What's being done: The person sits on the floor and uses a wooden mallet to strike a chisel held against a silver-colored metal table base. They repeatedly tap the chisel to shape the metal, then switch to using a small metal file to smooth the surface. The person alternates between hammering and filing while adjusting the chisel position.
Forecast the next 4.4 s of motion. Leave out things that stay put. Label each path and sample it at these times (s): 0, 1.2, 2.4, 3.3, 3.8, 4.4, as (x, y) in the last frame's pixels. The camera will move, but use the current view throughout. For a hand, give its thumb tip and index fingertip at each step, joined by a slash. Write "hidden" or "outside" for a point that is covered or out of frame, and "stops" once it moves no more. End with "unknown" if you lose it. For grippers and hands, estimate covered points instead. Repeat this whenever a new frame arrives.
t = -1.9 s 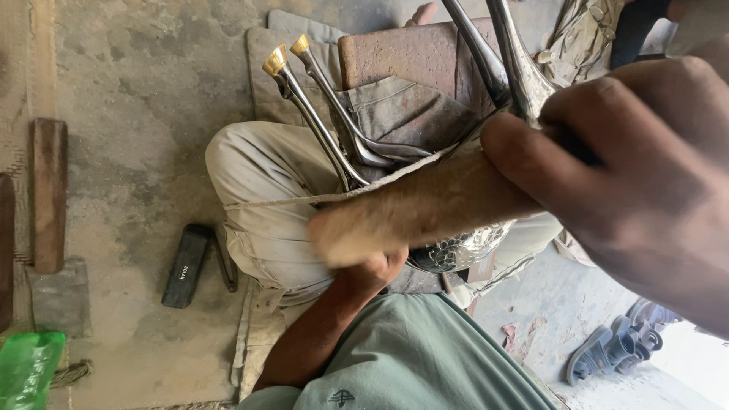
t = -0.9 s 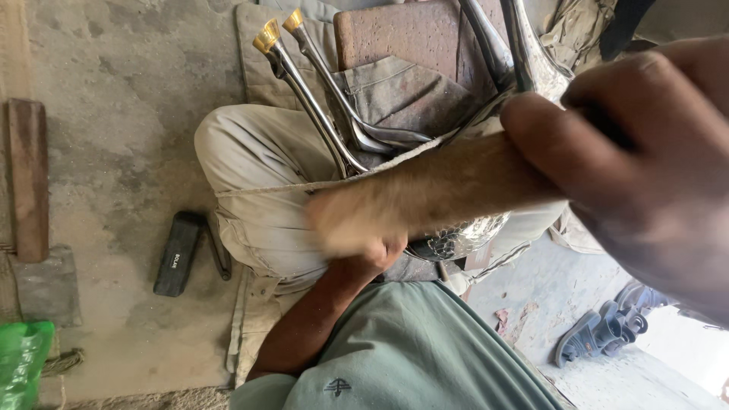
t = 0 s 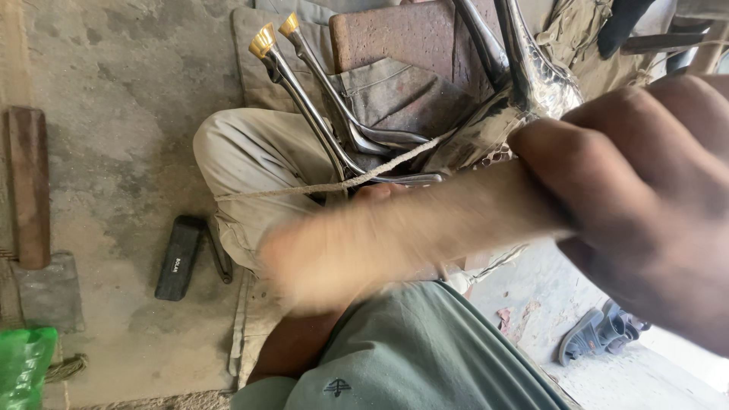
flat wooden mallet: (461, 222) (480, 143) (533, 196) (506, 205) (518, 204) (508, 216)
small wooden-handled chisel: hidden hidden (414, 156) (412, 165) (421, 168) (420, 175)
left hand: (401, 209)/(394, 191) (384, 195)/(363, 191) (406, 186)/(428, 138) (405, 190)/(425, 153) (405, 193)/(427, 159) (399, 192)/(424, 164)
right hand: (527, 193)/(527, 146) (531, 152)/(542, 68) (498, 244)/(533, 211) (514, 226)/(551, 186) (504, 230)/(555, 199) (486, 245)/(540, 214)

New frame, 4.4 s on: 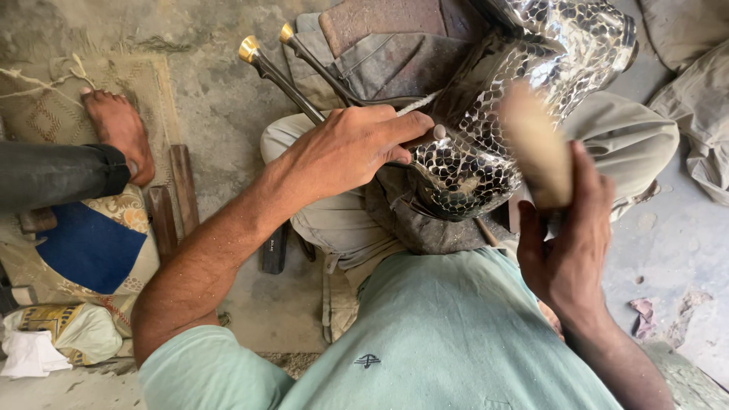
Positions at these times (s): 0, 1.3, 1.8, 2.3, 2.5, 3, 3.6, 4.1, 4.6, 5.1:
flat wooden mallet: (547, 165) (562, 188) (592, 189) (585, 196) (533, 184) (536, 178) (579, 77) outside (413, 13) (411, 20)
small wooden-handled chisel: (428, 137) (429, 146) (429, 147) (434, 146) (433, 145) (437, 143) (337, 135) (361, 124) (364, 129) (368, 129)
left hand: (412, 157)/(428, 125) (397, 150)/(428, 137) (398, 151)/(430, 135) (403, 151)/(433, 134) (404, 151)/(434, 133) (403, 145)/(431, 131) (356, 133)/(330, 105) (383, 124)/(360, 113) (388, 128)/(367, 118) (392, 127)/(371, 120)
right hand: (533, 203)/(579, 154) (520, 216)/(580, 181) (518, 216)/(578, 190) (527, 214)/(583, 181) (523, 210)/(570, 185) (544, 208)/(579, 157) (558, 140)/(602, 87) (553, 28)/outside outside outside

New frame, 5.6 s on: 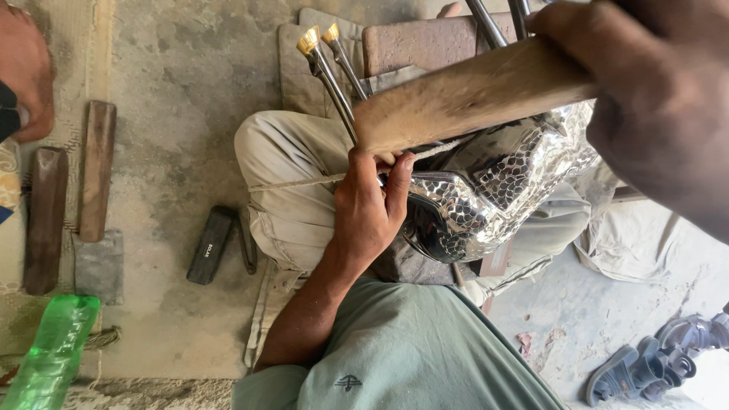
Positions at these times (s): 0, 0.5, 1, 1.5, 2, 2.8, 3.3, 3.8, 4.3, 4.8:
flat wooden mallet: (507, 88) (504, 91) (503, 99) (506, 112) (440, 131) (465, 109) (464, 114) (490, 134) (530, 52) (447, 115)
small wooden-handled chisel: (386, 157) (384, 156) (382, 156) (369, 169) hidden hidden hidden hidden (372, 169) (344, 174)
left hand: (409, 159)/(390, 152) (408, 159)/(389, 153) (406, 161)/(389, 149) (391, 172)/(370, 164) (395, 176)/(376, 173) (398, 172)/(383, 160) (396, 171)/(383, 161) (374, 181)/(359, 163) (394, 169)/(379, 166) (393, 168)/(372, 156)
right hand: (560, 54)/(542, 5) (583, 52)/(535, 27) (567, 85)/(542, 60) (603, 110)/(581, 50) (515, 104)/(497, 45) (554, 56)/(525, 49) (540, 84)/(521, 57) (585, 108)/(557, 56) (547, 83)/(523, 46) (498, 71)/(489, 47)

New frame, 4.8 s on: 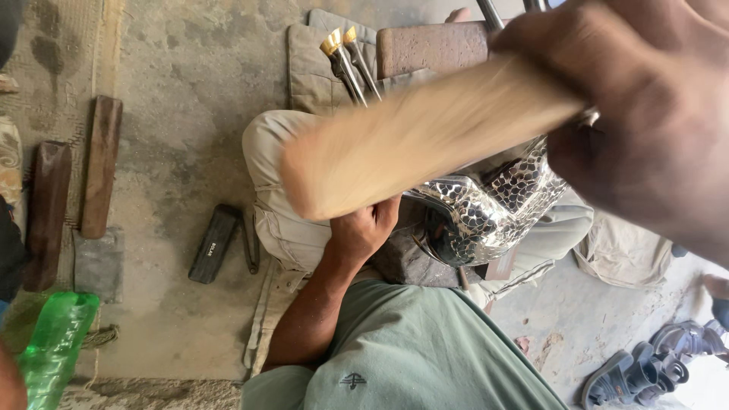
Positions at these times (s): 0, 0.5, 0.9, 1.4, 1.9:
flat wooden mallet: (467, 120) (445, 125) (658, 153) (563, 236) (548, 229)
small wooden-handled chisel: (355, 175) (325, 179) (299, 183) (301, 204) (331, 219)
left hand: (403, 171)/(382, 158) (393, 171)/(380, 166) (318, 180)/(296, 174) (315, 201)/(291, 185) (346, 222)/(322, 197)
right hand: (520, 77)/(513, 53) (547, 89)/(526, 51) (619, 168)/(645, 140) (534, 227)/(541, 229) (521, 228)/(526, 225)

